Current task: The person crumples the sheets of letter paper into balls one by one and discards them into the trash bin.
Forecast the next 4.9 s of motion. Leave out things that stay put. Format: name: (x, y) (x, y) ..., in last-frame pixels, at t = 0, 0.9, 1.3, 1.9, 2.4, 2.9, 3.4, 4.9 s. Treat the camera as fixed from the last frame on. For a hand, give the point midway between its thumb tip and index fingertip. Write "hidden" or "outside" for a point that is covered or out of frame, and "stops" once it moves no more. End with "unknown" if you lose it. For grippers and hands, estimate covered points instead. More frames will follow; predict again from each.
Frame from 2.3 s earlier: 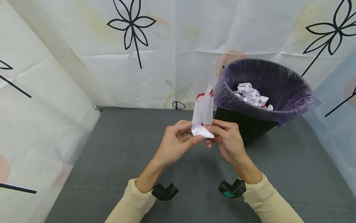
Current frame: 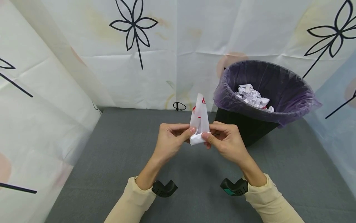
white letter paper with red markings: (199, 121) (205, 121) (203, 121) (203, 121) (203, 122) (204, 124) (206, 127) (205, 128)
left hand: (194, 128) (201, 132) (198, 130) (198, 130) (198, 134) (199, 130) stops
right hand: (201, 134) (204, 131) (203, 131) (204, 131) (203, 129) (205, 130) (206, 127) (204, 135)

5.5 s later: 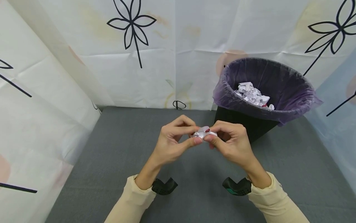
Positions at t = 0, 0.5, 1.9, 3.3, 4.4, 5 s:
left hand: (200, 138) (201, 135) (201, 130) (202, 132) (200, 134) (198, 130)
right hand: (205, 139) (204, 135) (205, 133) (203, 130) (205, 134) (203, 140)

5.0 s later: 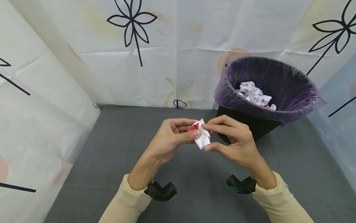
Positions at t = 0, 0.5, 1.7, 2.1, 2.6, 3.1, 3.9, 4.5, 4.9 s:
white letter paper with red markings: (201, 134) (203, 134) (203, 135) (204, 136) (205, 136) (212, 137) (214, 137) (216, 139) (214, 135)
left hand: (200, 131) (201, 128) (201, 130) (200, 130) (200, 132) (207, 136) (210, 141) (215, 142) (209, 139)
right hand: (204, 140) (208, 141) (205, 141) (206, 136) (205, 136) (210, 138) (212, 137) (218, 138) (212, 136)

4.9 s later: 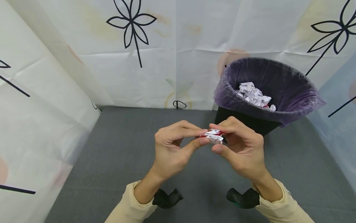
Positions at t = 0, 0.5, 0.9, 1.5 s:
white letter paper with red markings: (214, 136) (216, 130) (216, 130) (218, 124)
left hand: (209, 140) (212, 134) (210, 132) (212, 127)
right hand: (212, 137) (218, 131) (219, 131) (223, 123)

